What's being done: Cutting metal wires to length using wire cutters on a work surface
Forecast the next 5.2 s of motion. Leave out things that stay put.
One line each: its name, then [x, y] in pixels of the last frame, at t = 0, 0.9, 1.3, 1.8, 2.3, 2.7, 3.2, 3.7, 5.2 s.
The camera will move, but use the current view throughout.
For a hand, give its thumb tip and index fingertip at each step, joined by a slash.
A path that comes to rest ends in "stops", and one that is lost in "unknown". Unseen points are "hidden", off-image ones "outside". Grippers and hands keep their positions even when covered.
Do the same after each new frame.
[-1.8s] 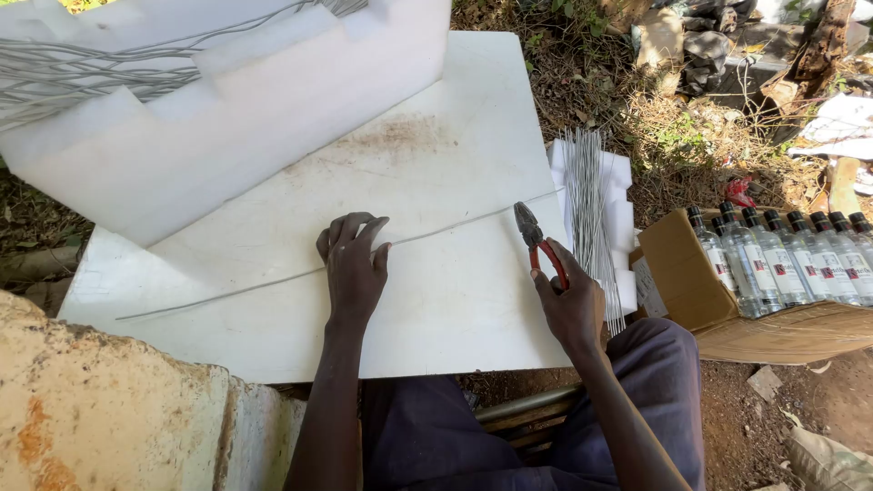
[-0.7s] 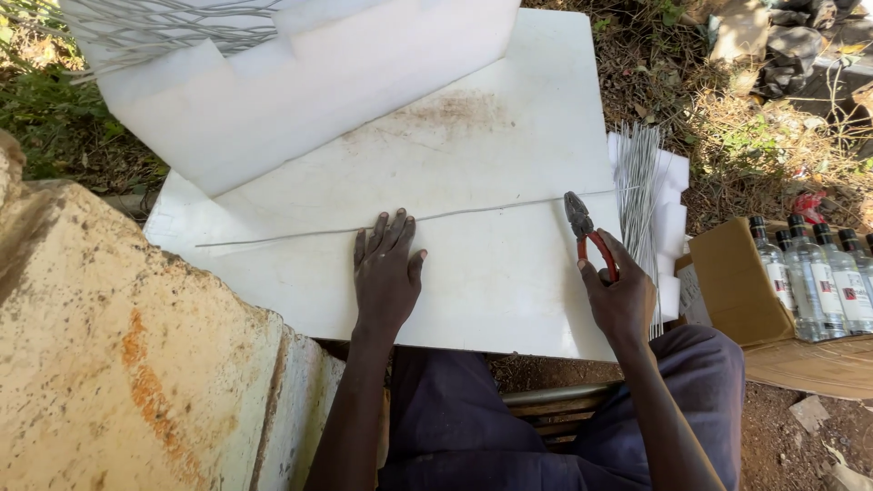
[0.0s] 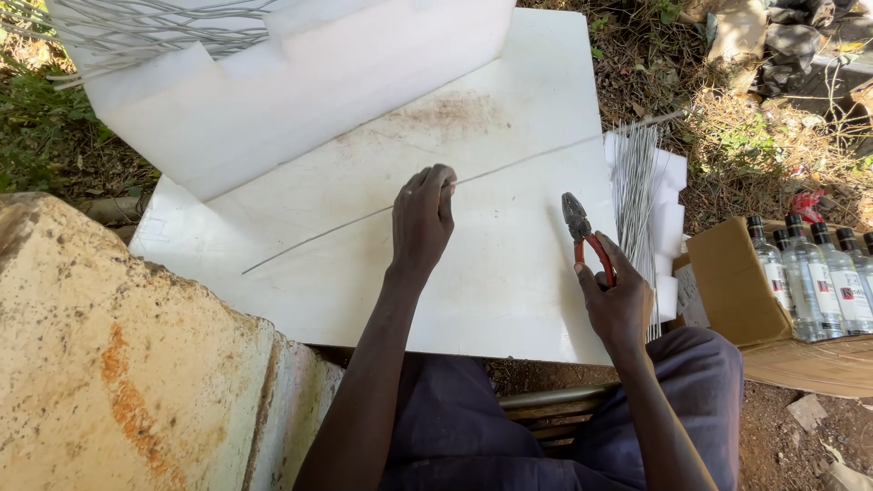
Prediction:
red-handled pliers: [584, 235] [585, 236] [584, 235] [582, 234] [583, 233] [583, 234] [593, 184] [574, 194] [554, 207]
long metal wire: [453, 184] [351, 152] [377, 225] [412, 231] [399, 230] [401, 223] [398, 222] [394, 222] [388, 227]
left hand: [451, 188]/[454, 182] [363, 156]/[355, 153] [388, 213]/[400, 233] [473, 245]/[460, 213] [443, 218]/[442, 219] [438, 210]/[444, 206] [438, 213]/[447, 210] [439, 212]/[447, 210] [425, 219]/[425, 210]
right hand: [584, 265]/[601, 233] [582, 268]/[599, 237] [580, 268]/[601, 236] [580, 268]/[599, 236] [581, 266]/[598, 234] [581, 265]/[600, 234] [590, 222]/[606, 189] [583, 225]/[583, 190] [561, 241]/[565, 206]

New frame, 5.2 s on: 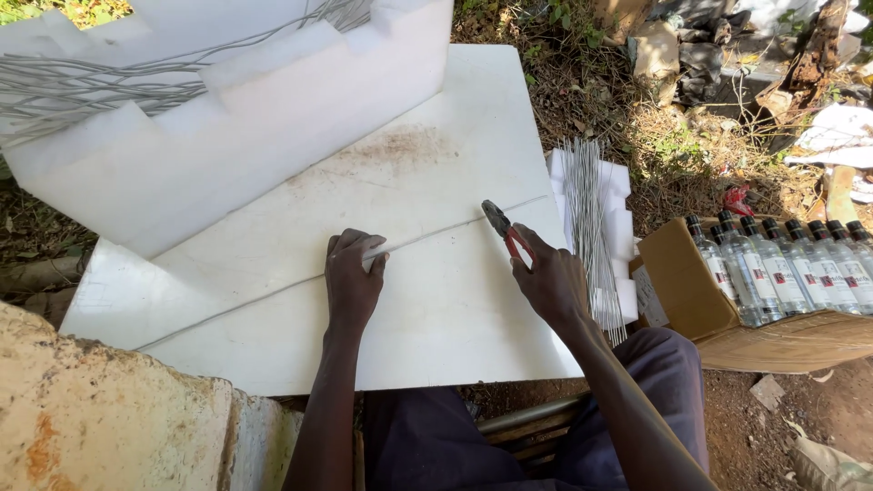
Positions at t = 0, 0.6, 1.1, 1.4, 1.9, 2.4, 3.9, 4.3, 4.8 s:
red-handled pliers: [506, 232] [422, 252] [469, 266] [476, 268] [487, 279] stops
long metal wire: [346, 267] [337, 266] [340, 264] [384, 219] [514, 210] [518, 217] [558, 189] [569, 208] [555, 203]
left hand: [383, 255]/[382, 247] [351, 261]/[352, 260] [343, 261]/[345, 263] [396, 214]/[394, 204] [505, 166]/[509, 167] [512, 157]/[525, 162] [506, 43]/[518, 62] [547, 96]/[558, 111] [545, 108]/[551, 130]
right hand: [516, 264]/[516, 230] [442, 286]/[431, 252] [480, 291]/[480, 266] [494, 274]/[504, 247] [524, 324]/[494, 309] [508, 366]/[502, 407] [622, 347]/[588, 320] [591, 305]/[568, 290] [585, 333]/[556, 343]

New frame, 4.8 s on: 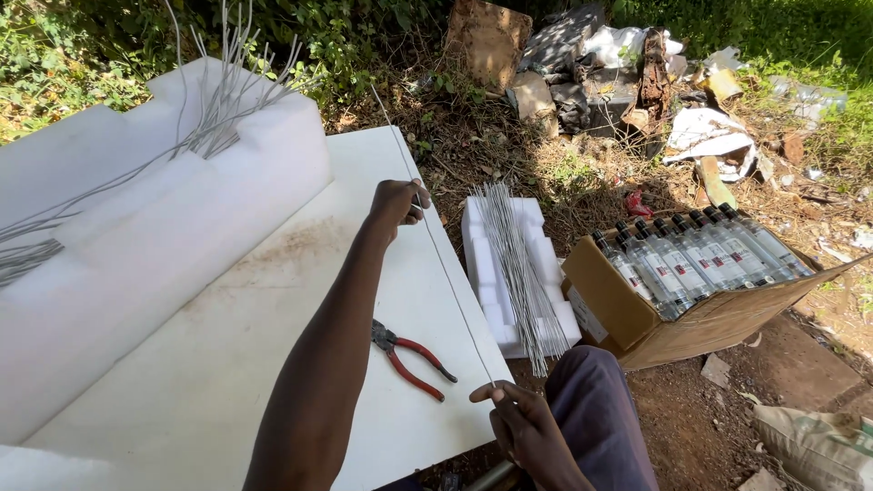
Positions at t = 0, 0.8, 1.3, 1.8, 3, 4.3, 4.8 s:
long metal wire: [442, 266] [597, 280] [567, 296] [548, 295] hidden hidden hidden
left hand: [417, 180]/[428, 198] [351, 240]/[350, 232] [357, 240]/[358, 235] [358, 237]/[361, 232] [358, 221]/[362, 220] [203, 178]/[189, 183] [155, 104]/[162, 121]
right hand: [493, 387]/[471, 404] [630, 334]/[619, 335] [599, 339]/[591, 343] [581, 332]/[574, 334] [603, 292]/[602, 284] [439, 367]/[426, 350] [423, 359]/[410, 340]

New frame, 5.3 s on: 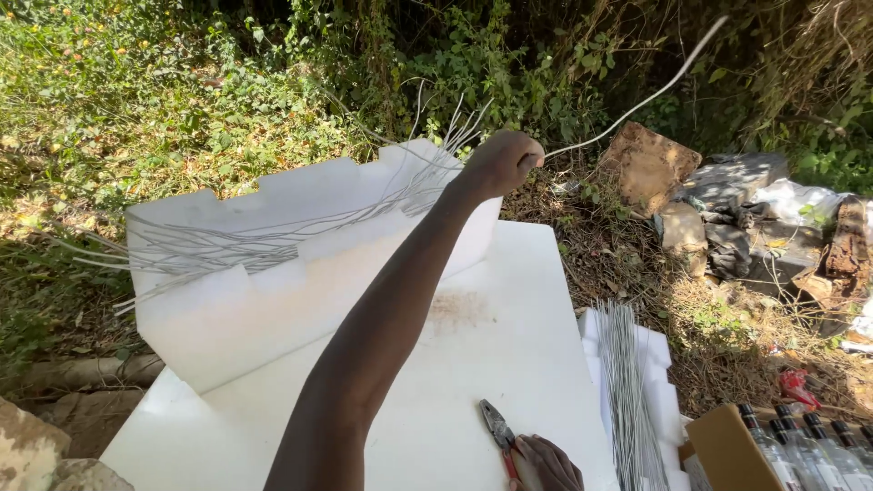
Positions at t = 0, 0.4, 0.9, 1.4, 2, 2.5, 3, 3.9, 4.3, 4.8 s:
long wavy metal wire: [525, 158] [555, 313] [561, 455] [598, 483] [629, 456] [649, 446] [645, 449] [587, 465] [574, 470] [572, 473]
left hand: [541, 157]/[532, 171] [581, 320]/[564, 328] [572, 461]/[542, 464] outside [553, 473]/outside [539, 455]/[513, 481] [524, 456]/[483, 486] outside outside outside
right hand: [508, 479]/[516, 442] [536, 484]/[539, 446] [714, 390]/[704, 392] [802, 394]/[773, 385] [868, 394]/[826, 378] outside [870, 375]/[858, 389] [738, 349]/[745, 360] [764, 324]/[731, 310] [799, 305]/[786, 328]

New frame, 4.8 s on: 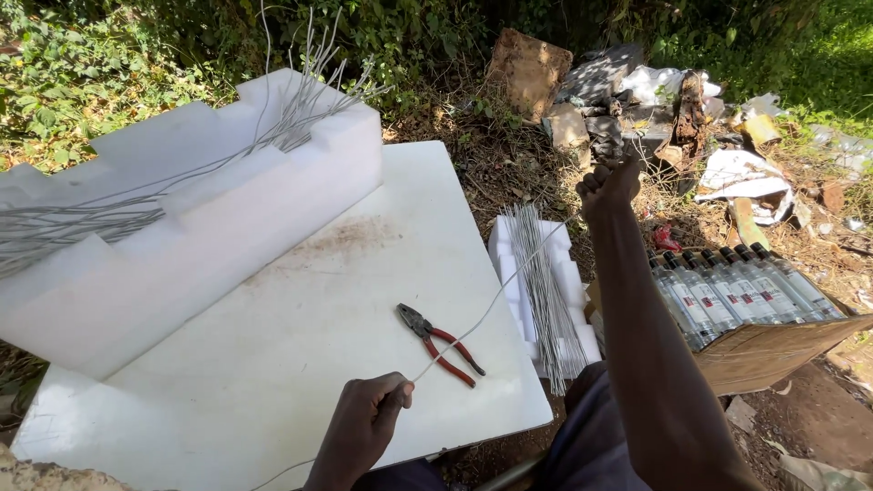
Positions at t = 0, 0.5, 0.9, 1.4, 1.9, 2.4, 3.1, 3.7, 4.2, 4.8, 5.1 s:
long wavy metal wire: [471, 330] [455, 326] [472, 342] [469, 335] [460, 325] [474, 319] [488, 300] [485, 289] [478, 276] [488, 274] [473, 296]
left hand: [409, 381]/[397, 413] [392, 378]/[384, 409] [397, 392]/[383, 431] [408, 394]/[391, 432] [407, 381]/[404, 420] [454, 360]/[471, 392] [467, 359]/[454, 410] [447, 358]/[481, 398] [418, 356]/[459, 388] [459, 381]/[469, 417] [475, 376]/[491, 401]
right hand: [625, 152]/[617, 172] [597, 151]/[572, 160] [637, 140]/[609, 174] [641, 151]/[621, 171] [617, 167]/[585, 169] [509, 225]/[484, 236] [543, 177]/[519, 199] [537, 159]/[513, 176] [530, 172]/[504, 187] [511, 186]/[490, 195] [477, 223]/[465, 221]

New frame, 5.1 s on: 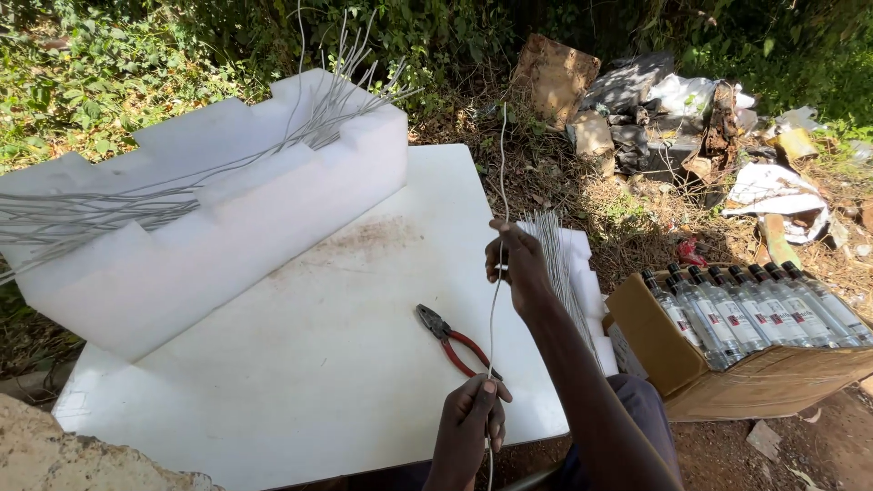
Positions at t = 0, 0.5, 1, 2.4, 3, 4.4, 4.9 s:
red-handled pliers: [454, 340] [454, 340] [454, 340] [504, 275] [503, 268] [497, 268] [502, 292]
long wavy metal wire: [494, 300] [401, 277] [358, 345] [324, 348] [318, 350] [300, 358] [301, 354]
left hand: [493, 380]/[508, 406] [450, 377]/[461, 365] [351, 352]/[353, 344] [337, 340]/[341, 341] [341, 339]/[343, 341] [345, 340]/[345, 342] [338, 341]/[338, 342]
right hand: [501, 227]/[488, 225] [475, 284]/[445, 283] [422, 309]/[410, 287] [510, 299]/[506, 271] [509, 291]/[508, 266] [504, 294]/[503, 265] [505, 314]/[506, 289]

